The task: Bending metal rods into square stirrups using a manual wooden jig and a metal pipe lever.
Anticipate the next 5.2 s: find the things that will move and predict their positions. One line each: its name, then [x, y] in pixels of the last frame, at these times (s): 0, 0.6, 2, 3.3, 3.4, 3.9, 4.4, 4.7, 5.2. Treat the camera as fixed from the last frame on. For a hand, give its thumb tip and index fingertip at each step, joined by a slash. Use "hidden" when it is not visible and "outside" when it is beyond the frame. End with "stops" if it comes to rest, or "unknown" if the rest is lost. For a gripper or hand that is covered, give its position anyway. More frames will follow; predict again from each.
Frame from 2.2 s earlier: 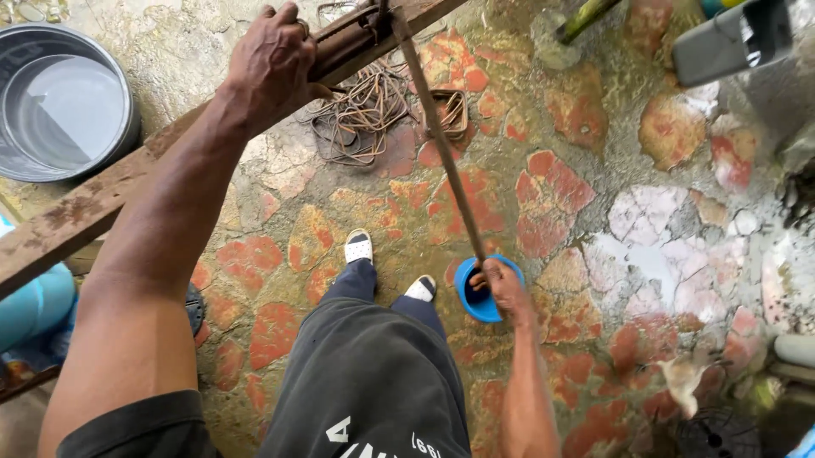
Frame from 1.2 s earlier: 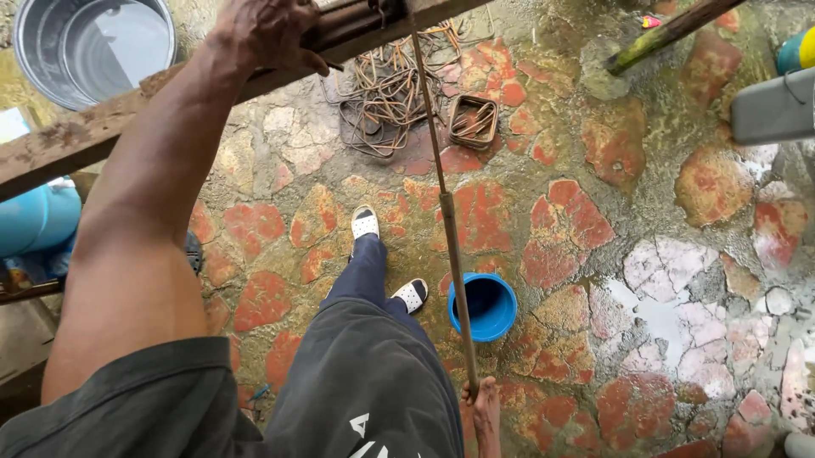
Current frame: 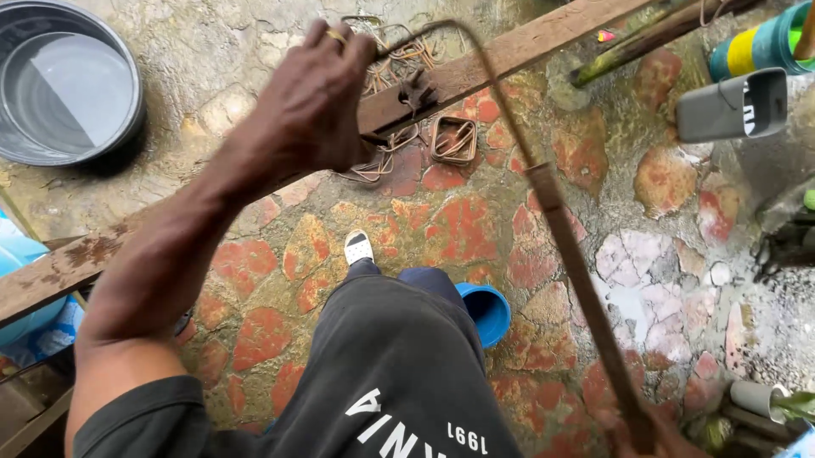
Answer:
metal pipe lever: [592, 305] [647, 142] [556, 15] [539, 11] [537, 12] [545, 5] [543, 13] [539, 20] [537, 19]
bent rebar rod: [452, 24] [356, 123] [336, 119] [326, 123] [324, 125] [323, 123] [323, 131] stops
left hand: [372, 151]/[370, 56] [390, 232]/[339, 210] [422, 187]/[370, 188] [417, 189]/[354, 188] [418, 186]/[355, 185] [387, 222]/[390, 215] [387, 226]/[391, 220] [383, 228]/[386, 223] [381, 229]/[385, 223]
right hand: [604, 416]/[612, 400] [733, 159]/[720, 139] outside outside outside outside outside outside [689, 2]/[687, 6]

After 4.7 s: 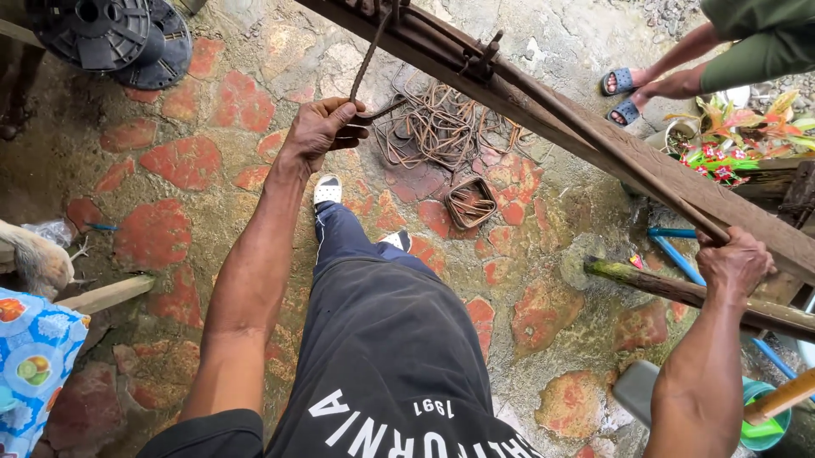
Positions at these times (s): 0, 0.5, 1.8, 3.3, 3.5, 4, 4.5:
metal pipe lever: [611, 150] [611, 149] [577, 218] [414, 232] [389, 280] [370, 297] [374, 292]
bent rebar rod: [395, 10] [396, 9] [420, 2] [375, 61] [381, 60] [422, 25] [430, 29]
left hand: [357, 106]/[363, 110] [354, 103]/[363, 109] [357, 103]/[358, 106] [367, 112]/[367, 110] [366, 111]/[371, 110] [348, 112]/[353, 118] [322, 104]/[321, 118]
right hand: [701, 224]/[713, 238] [713, 242]/[710, 244] [576, 355]/[584, 355] [322, 359]/[324, 363] [307, 389]/[300, 391] [329, 409]/[297, 387] unknown

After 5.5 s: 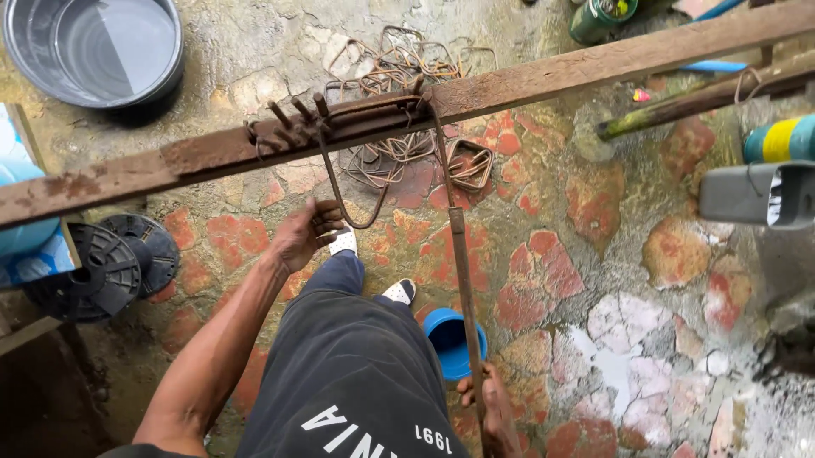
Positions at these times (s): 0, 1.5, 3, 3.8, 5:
metal pipe lever: [469, 321] [464, 317] [464, 318] [466, 315] [602, 265]
bent rebar rod: [363, 108] [346, 112] [362, 96] [361, 107] [327, 191]
left hand: [314, 198]/[337, 207] [311, 193]/[347, 197] [292, 186]/[326, 192] [307, 231]/[307, 229] [262, 155]/[340, 174]
right hand: [490, 379]/[469, 365] [476, 362]/[456, 360] [486, 344]/[463, 340] [469, 336]/[461, 332] [647, 314]/[659, 290]

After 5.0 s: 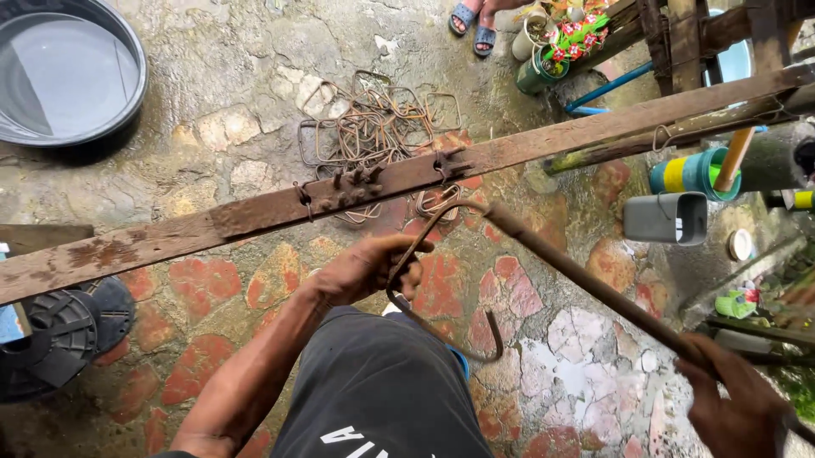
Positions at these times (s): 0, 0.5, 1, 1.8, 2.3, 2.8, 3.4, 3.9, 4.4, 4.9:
metal pipe lever: [637, 316] [630, 148] [585, 130] [585, 128] [566, 115] [555, 113] [556, 115] [551, 117] [543, 124] [537, 132]
bent rebar rod: [405, 261] [365, 199] [367, 212] [361, 209] [363, 204] [360, 200] [363, 198] [360, 199] [353, 206] [344, 213]
left hand: [373, 239]/[428, 249] [374, 245]/[384, 247] [379, 243]/[388, 245] [373, 231]/[386, 235] [380, 237]/[393, 237] [374, 222]/[385, 229] [378, 221]/[394, 229] [379, 229]/[393, 234] [374, 236]/[389, 240] [379, 235]/[389, 245]
right hand: [679, 355]/[688, 336] [670, 154]/[657, 145] [601, 136]/[588, 125] [603, 142]/[623, 111] [662, 121]/[673, 115] [654, 133]/[677, 126] [655, 126]/[681, 133] [658, 126]/[662, 124] [657, 138]/[658, 129] [643, 139]/[648, 140]

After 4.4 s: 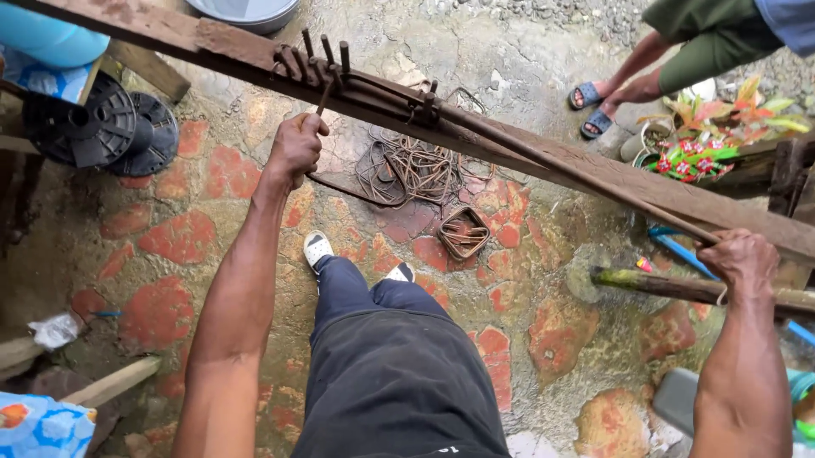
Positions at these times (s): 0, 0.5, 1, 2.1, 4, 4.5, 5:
metal pipe lever: [579, 174] [578, 191] hidden [355, 303] hidden hidden [466, 293]
bent rebar rod: [323, 99] [321, 113] [326, 104] [335, 182] [404, 65] [366, 39] [387, 114]
left hand: [314, 121]/[325, 132] [320, 124]/[324, 139] [318, 113]/[321, 132] [335, 116]/[329, 133] [401, 31]/[410, 37] [391, 94]/[420, 126] [297, 161]/[340, 138]
right hand: [700, 244]/[708, 239] [691, 252]/[699, 257] unknown

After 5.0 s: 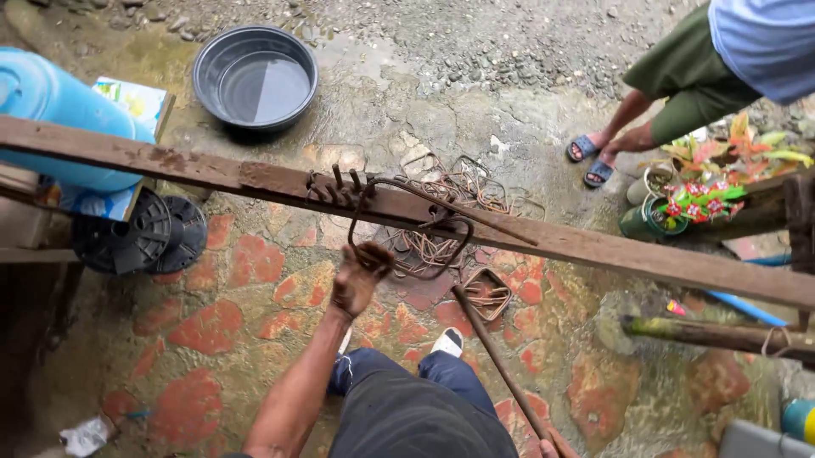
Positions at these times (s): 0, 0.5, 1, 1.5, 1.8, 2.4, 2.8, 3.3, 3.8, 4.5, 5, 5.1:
metal pipe lever: [506, 374] [523, 377] [512, 388] [526, 356] [529, 342] [521, 374] [558, 402] [605, 355] [653, 308] [644, 260] [634, 260] [634, 260]
bent rebar rod: [414, 219] [412, 231] [389, 239] [394, 243] [396, 240] [394, 247] [395, 247] [399, 251] [406, 249] stops
left hand: [339, 272]/[373, 242] [339, 237]/[356, 264] [323, 225]/[323, 258] [333, 229]/[327, 257] [335, 222]/[334, 243] [337, 231]/[341, 261] [337, 231]/[342, 261] [342, 230]/[343, 262] [348, 227]/[345, 264] stops
right hand: [537, 434]/[540, 423] [534, 400]/[537, 380] outside/[533, 437] [527, 434]/[538, 413] [534, 409]/[541, 388] [518, 393]/[527, 366] [558, 424]/[572, 404] [611, 376]/[615, 356] [652, 316]/[663, 305] [634, 259]/[634, 247] [630, 258]/[630, 253] [627, 261]/[628, 250]

